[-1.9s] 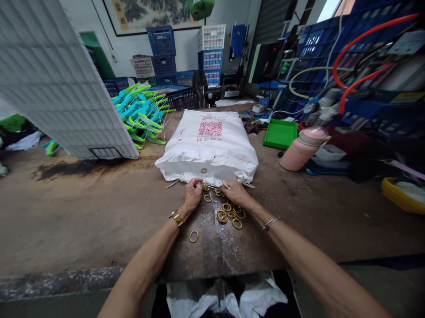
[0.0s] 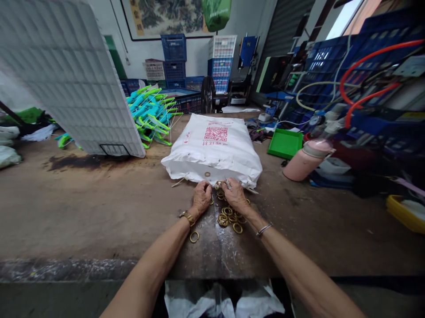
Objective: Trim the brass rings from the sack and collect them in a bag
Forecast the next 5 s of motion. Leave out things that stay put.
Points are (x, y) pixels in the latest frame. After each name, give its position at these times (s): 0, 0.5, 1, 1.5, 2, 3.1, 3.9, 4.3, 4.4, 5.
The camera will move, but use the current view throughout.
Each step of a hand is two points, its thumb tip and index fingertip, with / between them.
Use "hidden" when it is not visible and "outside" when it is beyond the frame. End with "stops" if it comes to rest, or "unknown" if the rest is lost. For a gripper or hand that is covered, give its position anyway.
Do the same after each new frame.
small trimming knife: (226, 184) (225, 199) (244, 198) (231, 187) (238, 199) (236, 187) (247, 186) (247, 187) (249, 186) (246, 187)
left hand: (210, 186)/(212, 189) (209, 186)/(211, 189) (214, 191)/(217, 190) (218, 193)/(218, 196) (220, 193)/(218, 196) (217, 192)/(218, 194) (216, 190)/(217, 189) (232, 197)/(232, 193) (231, 193)/(230, 190) (228, 191)/(231, 193)
right hand: (223, 183)/(222, 187) (229, 200)/(225, 198) (235, 196)/(234, 200) (225, 186)/(224, 189) (236, 197)/(232, 197) (228, 186)/(228, 189) (240, 185)/(238, 185) (236, 186)/(236, 188) stops

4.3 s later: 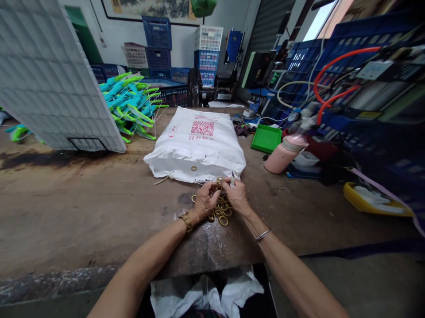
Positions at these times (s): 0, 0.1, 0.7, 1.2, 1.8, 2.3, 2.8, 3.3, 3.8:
small trimming knife: (232, 181) (234, 179) (231, 181) (219, 177) (222, 179) stops
left hand: (217, 191)/(218, 187) (217, 187)/(216, 185) (214, 185)/(217, 187) (213, 186)/(214, 189) (209, 183)/(211, 185) (207, 183)/(209, 183) (206, 182)/(208, 183) (208, 184)/(208, 184) (209, 187)/(209, 188)

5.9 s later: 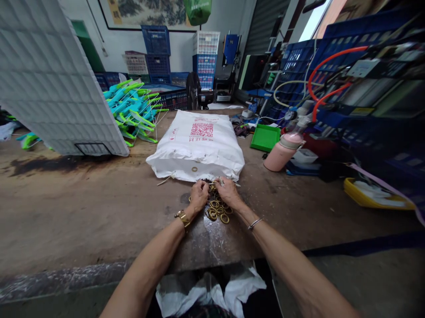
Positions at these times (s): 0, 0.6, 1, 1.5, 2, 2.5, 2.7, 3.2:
small trimming knife: (221, 181) (220, 184) (215, 188) (223, 188) (229, 192) (227, 190) (220, 186) (221, 182)
left hand: (208, 185)/(209, 189) (207, 186)/(208, 190) (206, 185)/(208, 190) (205, 183)/(207, 188) (206, 187)/(206, 183) (200, 200)/(199, 194) (200, 201)/(200, 200) (208, 192)/(209, 187)
right hand: (215, 181)/(214, 183) (218, 183)/(215, 185) (219, 192)/(213, 185) (221, 190)/(217, 186) (227, 195)/(223, 195) (226, 191)/(224, 194) (219, 189)/(220, 191) (218, 185)/(217, 188)

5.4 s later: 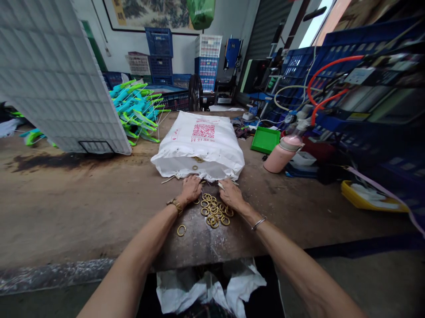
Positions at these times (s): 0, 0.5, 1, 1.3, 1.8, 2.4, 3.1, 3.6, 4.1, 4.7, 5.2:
small trimming knife: (220, 185) (214, 193) (236, 197) (226, 206) (252, 220) (179, 251) (209, 237) (229, 254) (226, 279) (219, 264) (225, 251)
pile of brass rings: (215, 210) (215, 210) (218, 219) (214, 220) (208, 221) stops
brass ring: (181, 231) (181, 231) (183, 236) (184, 240) (183, 242) hidden hidden hidden hidden hidden hidden
brass ring: hidden hidden hidden hidden hidden hidden hidden (216, 258) (207, 288) (207, 275) (209, 266)
left hand: (200, 185)/(202, 181) (205, 193)/(209, 188) (204, 210)/(208, 205) (202, 214)/(207, 211) (173, 223)/(179, 218) (156, 247)/(161, 241) (182, 284)/(187, 279) (209, 305)/(219, 301) (196, 291)/(196, 279) (210, 279)/(207, 285) (208, 271)/(206, 278)
right hand: (221, 189)/(217, 186) (216, 195)/(211, 187) (234, 199)/(229, 200) (228, 210)/(222, 207) (245, 220)/(239, 215) (183, 254)/(182, 243) (199, 237)/(198, 240) (215, 257)/(216, 259) (212, 285)/(215, 294) (208, 264)/(214, 276) (216, 252)/(214, 259)

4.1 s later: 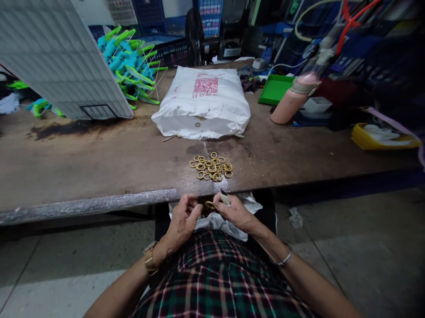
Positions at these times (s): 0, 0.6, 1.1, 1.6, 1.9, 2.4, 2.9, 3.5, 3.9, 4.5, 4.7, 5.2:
small trimming knife: (225, 199) (220, 191) (225, 182) (213, 196) (214, 197) (224, 179) (200, 179) (207, 171) (212, 173) (211, 176) stops
brass ring: (210, 205) (210, 197) (211, 190) (207, 194) (208, 194) hidden hidden hidden hidden hidden hidden hidden
brass ring: hidden hidden hidden hidden hidden hidden hidden (198, 173) (200, 179) stops
left hand: (202, 206)/(202, 201) (212, 196)/(210, 203) (210, 192)/(209, 198) (209, 192)/(207, 198) (208, 194)/(207, 202) (206, 190)/(208, 195) (191, 188)/(192, 193) (198, 176)/(198, 171) (201, 177)/(200, 182) (200, 182)/(199, 185) (200, 182)/(201, 187) (198, 182)/(199, 189)
right hand: (214, 202)/(217, 208) (211, 191)/(216, 199) (217, 183)/(216, 189) (216, 199)/(209, 196) (218, 200)/(211, 196) (222, 179)/(220, 174) (206, 180)/(201, 176) (202, 172)/(202, 176) (202, 175)/(205, 179) (200, 177)/(203, 185) (200, 178)/(202, 183) (206, 178)/(203, 181)

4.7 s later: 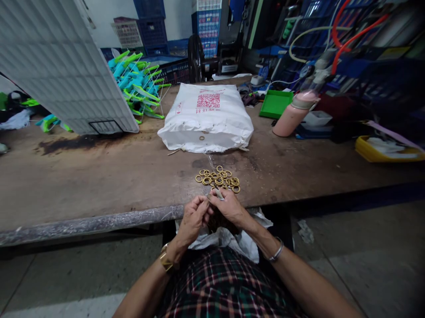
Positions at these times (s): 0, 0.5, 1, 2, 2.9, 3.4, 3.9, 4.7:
small trimming knife: (219, 193) (222, 193) (212, 204) (206, 169) (210, 186) (215, 187) (214, 190) (208, 199)
brass ring: (209, 200) (210, 199) (207, 199) (189, 216) hidden hidden hidden hidden
left hand: (210, 200)/(209, 204) (208, 200)/(207, 207) (207, 200)/(205, 206) (191, 202)/(192, 204) (202, 194)/(203, 195) (206, 195)/(206, 200) (205, 196)/(204, 204) (203, 196)/(203, 201)
right hand: (208, 195)/(210, 200) (214, 195)/(211, 198) (216, 206)/(210, 205) (208, 172)/(208, 171) (201, 186)/(204, 191) (207, 187)/(210, 195) (204, 190)/(206, 198) (211, 201)/(207, 201)

